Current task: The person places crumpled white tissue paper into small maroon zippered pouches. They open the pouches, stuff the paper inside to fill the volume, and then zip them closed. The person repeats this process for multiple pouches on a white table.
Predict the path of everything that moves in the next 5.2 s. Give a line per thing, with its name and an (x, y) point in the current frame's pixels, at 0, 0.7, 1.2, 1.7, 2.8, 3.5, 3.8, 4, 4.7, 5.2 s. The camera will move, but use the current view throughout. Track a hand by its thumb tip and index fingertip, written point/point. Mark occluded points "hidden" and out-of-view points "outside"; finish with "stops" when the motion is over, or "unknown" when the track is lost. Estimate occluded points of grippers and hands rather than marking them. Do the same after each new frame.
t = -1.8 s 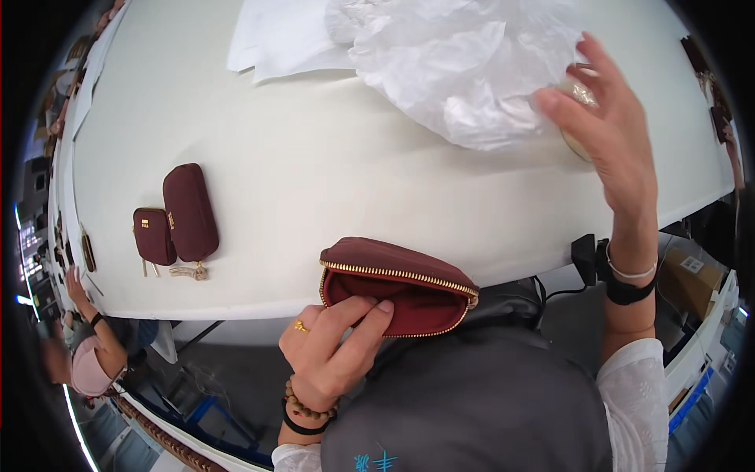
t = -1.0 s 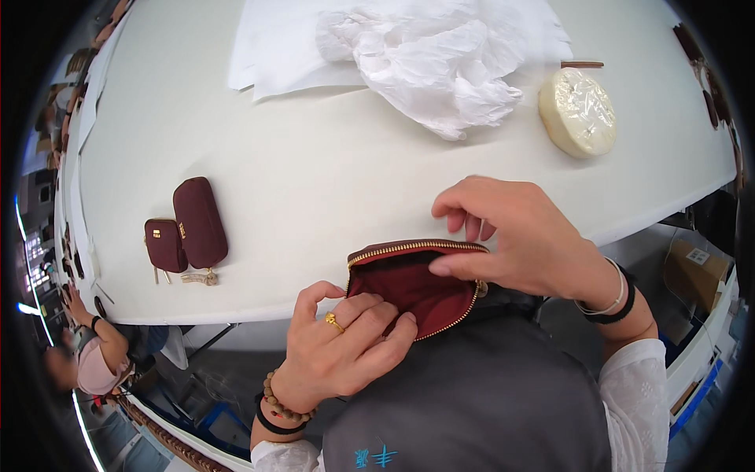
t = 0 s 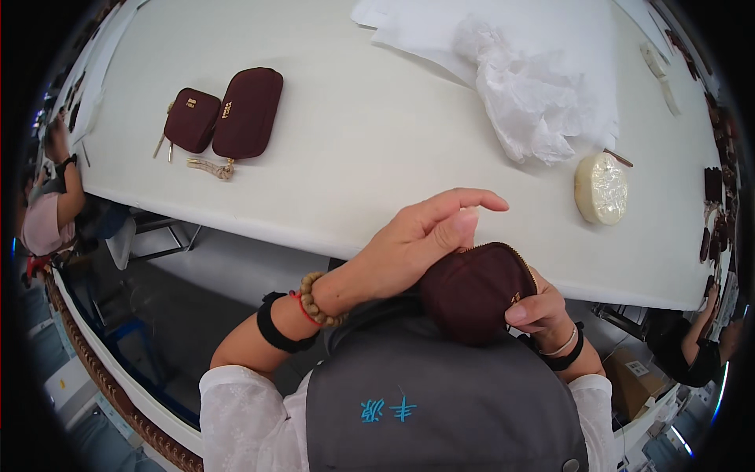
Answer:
maroon zippered pouch: (475, 293) (469, 290) (469, 313) (472, 258) (461, 272) (471, 268) (469, 269) (472, 270) (468, 270) (443, 283)
left hand: (480, 213)/(500, 213) (423, 259)/(485, 264) (441, 214)/(482, 241) (467, 291)/(466, 227) (422, 187)/(488, 227) (470, 266)/(484, 245) (473, 320)/(484, 242) (460, 342)/(485, 219) (457, 338)/(480, 225) (390, 338)/(448, 267)
right hand: (507, 320)/(461, 271) (510, 325)/(460, 271) (490, 341)/(450, 303) (486, 298)/(454, 242) (477, 297)/(454, 253) (491, 297)/(464, 262) (490, 304)/(455, 262) (488, 304)/(455, 259) (477, 310)/(441, 269) (445, 315)/(445, 306)

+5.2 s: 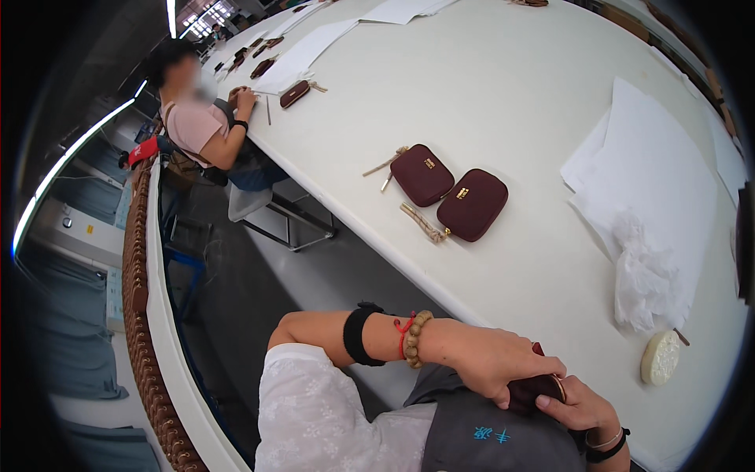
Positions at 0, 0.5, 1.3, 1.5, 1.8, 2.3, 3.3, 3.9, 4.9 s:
maroon zippered pouch: (534, 388) (544, 376) (549, 340) (549, 341) (551, 344) stops
large white tissue paper sheet: (645, 281) (645, 281) (645, 281) (645, 281) (645, 281) (632, 289) (635, 323) (611, 323) (600, 267)
cream tape roll in plastic wrap: (661, 358) (661, 358) (669, 353) (671, 352) (678, 371) stops
left hand: (503, 403)/(561, 370) (515, 395)/(563, 353) (542, 330)/(564, 298) (545, 331)/(564, 311) (564, 333)/(575, 314) (612, 234)/(635, 218) (584, 325)/(608, 292) (586, 311)/(617, 282) (595, 220)/(595, 212)
right hand: (535, 405)/(532, 402) (543, 408)/(542, 386) (640, 344)/(657, 316) (655, 353)/(667, 334) (639, 331)/(648, 322) (613, 332)/(621, 317) (657, 336)/(649, 310) (594, 324)/(604, 301) (665, 331)/(647, 325)

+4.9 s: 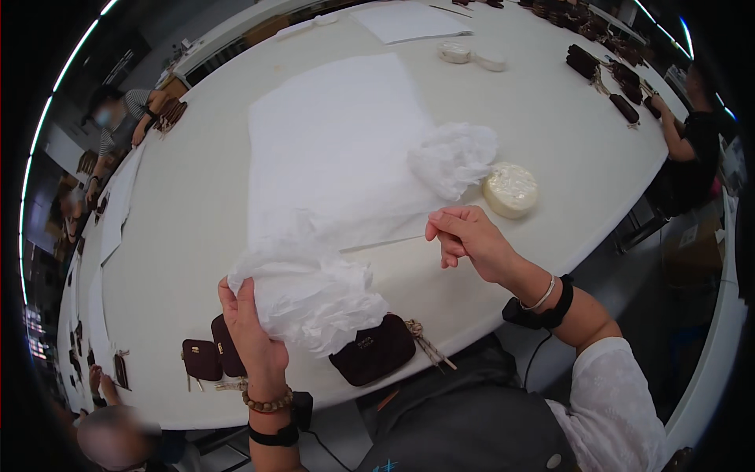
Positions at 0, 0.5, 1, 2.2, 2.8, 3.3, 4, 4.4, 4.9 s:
large white tissue paper sheet: (307, 289) (406, 224) (423, 315) (394, 311) (355, 289) (324, 275) (307, 297) (342, 279) (365, 263)
left hand: (259, 279)/(259, 271) (254, 300)/(260, 293) (294, 301)/(286, 281) (312, 289)/(295, 260) (265, 303)/(273, 310) (188, 319)/(210, 324) (201, 311)/(220, 303) (284, 289)/(306, 275) (321, 300)/(270, 257)
right hand: (425, 226)/(412, 242) (431, 211)/(442, 220) (394, 306)/(397, 297) (427, 228)/(426, 231) (488, 151)/(481, 138) (481, 166)/(477, 155) (461, 219)/(453, 202) (395, 311)/(353, 286) (429, 286)/(392, 275)

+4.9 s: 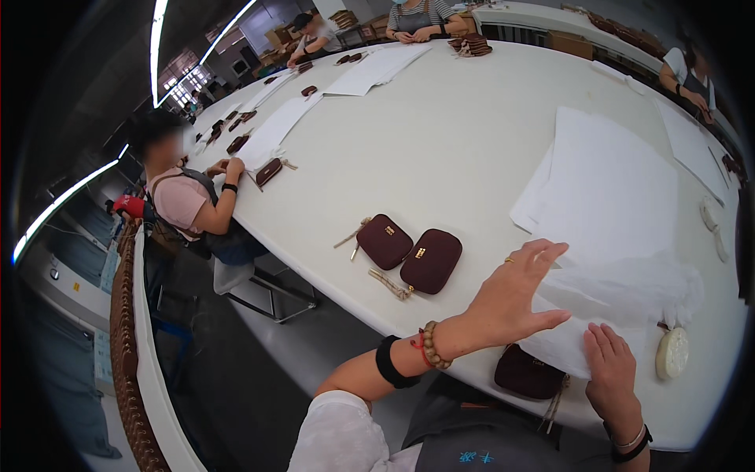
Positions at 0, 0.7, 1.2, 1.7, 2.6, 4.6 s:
maroon zippered pouch: (530, 372) (530, 372) (530, 372) (530, 372) (526, 401) (511, 404)
large white tissue paper sheet: (596, 313) (579, 285) (579, 291) (578, 286) (578, 302) (596, 325)
left hand: (556, 308)/(558, 246) (527, 233)/(530, 229) (522, 319)/(524, 305) (521, 366)/(532, 357) (528, 391)/(517, 391) (534, 393)/(529, 392)
right hand: (599, 365)/(593, 336) (584, 387)/(590, 345) (571, 388)/(574, 346) (584, 373)/(581, 347) (565, 377)/(577, 380) (544, 410)/(541, 402)

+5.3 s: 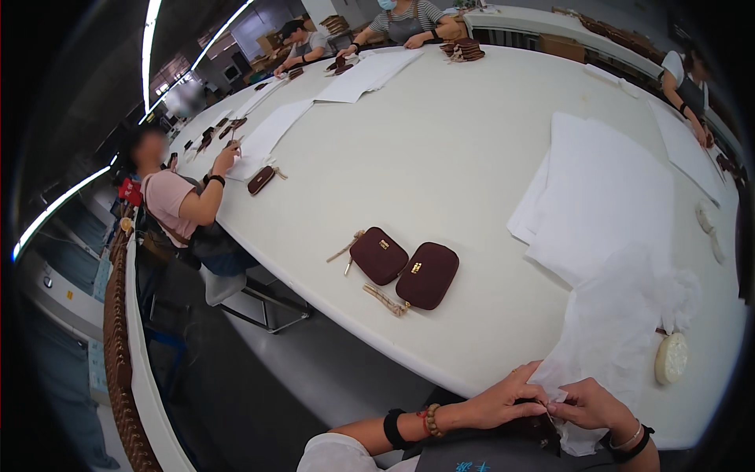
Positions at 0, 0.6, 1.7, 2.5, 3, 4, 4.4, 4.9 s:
maroon zippered pouch: (533, 427) (526, 424) (545, 395) (543, 403) (550, 407) (549, 389) (549, 393) (551, 399)
large white tissue paper sheet: (602, 342) (602, 353) (620, 347) (622, 366) (621, 343) (628, 364) (628, 368) (624, 346)
left hand: (541, 412)/(538, 408) (545, 415)/(538, 420) (558, 382)/(559, 379) (552, 384)/(564, 374) (547, 393)/(566, 379) (551, 370)/(562, 344) (552, 383)/(559, 351) (526, 367)/(550, 348)
right hand: (554, 409)/(552, 402) (554, 416)/(528, 406) (583, 390)/(549, 375) (565, 396)/(546, 377) (565, 398)/(553, 386) (583, 397)/(556, 365) (587, 400)/(557, 365) (577, 383)/(553, 373)

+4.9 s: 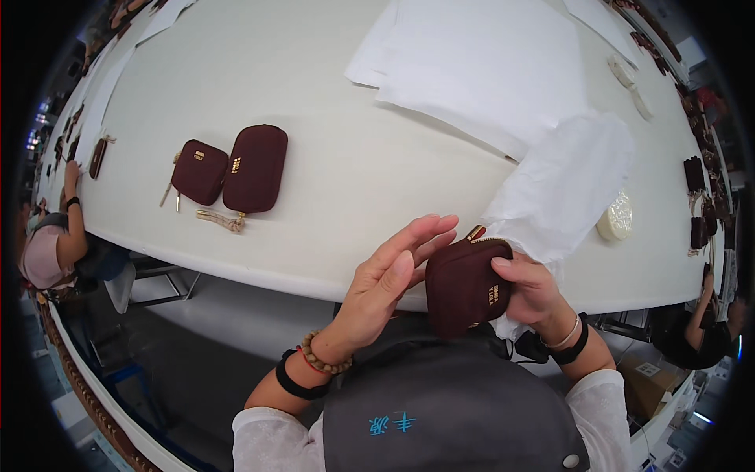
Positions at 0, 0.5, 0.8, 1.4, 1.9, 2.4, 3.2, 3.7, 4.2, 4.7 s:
maroon zippered pouch: (468, 284) (440, 269) (411, 245) (435, 222) (426, 200) (450, 216) (439, 233) (432, 247) (455, 309) (450, 318)
large white tissue paper sheet: (554, 201) (552, 224) (528, 193) (558, 223) (537, 249) (542, 259) (538, 226) (541, 209) (520, 196) (516, 202)
left hand: (408, 260)/(442, 219) (437, 262)/(413, 203) (411, 230)/(387, 187) (448, 269)/(427, 203) (428, 229)/(429, 182) (456, 247)/(464, 201) (424, 218)/(407, 187) (416, 220)/(414, 190) (455, 274)/(453, 255) (463, 310)/(459, 281)
right hand: (498, 259)/(460, 249) (481, 258)/(424, 241) (490, 233)/(429, 223) (490, 196)/(431, 193) (424, 257)/(419, 223) (455, 221)/(441, 203) (460, 234)/(427, 227) (502, 231)/(451, 237) (480, 255)/(465, 276) (481, 276)/(463, 266)

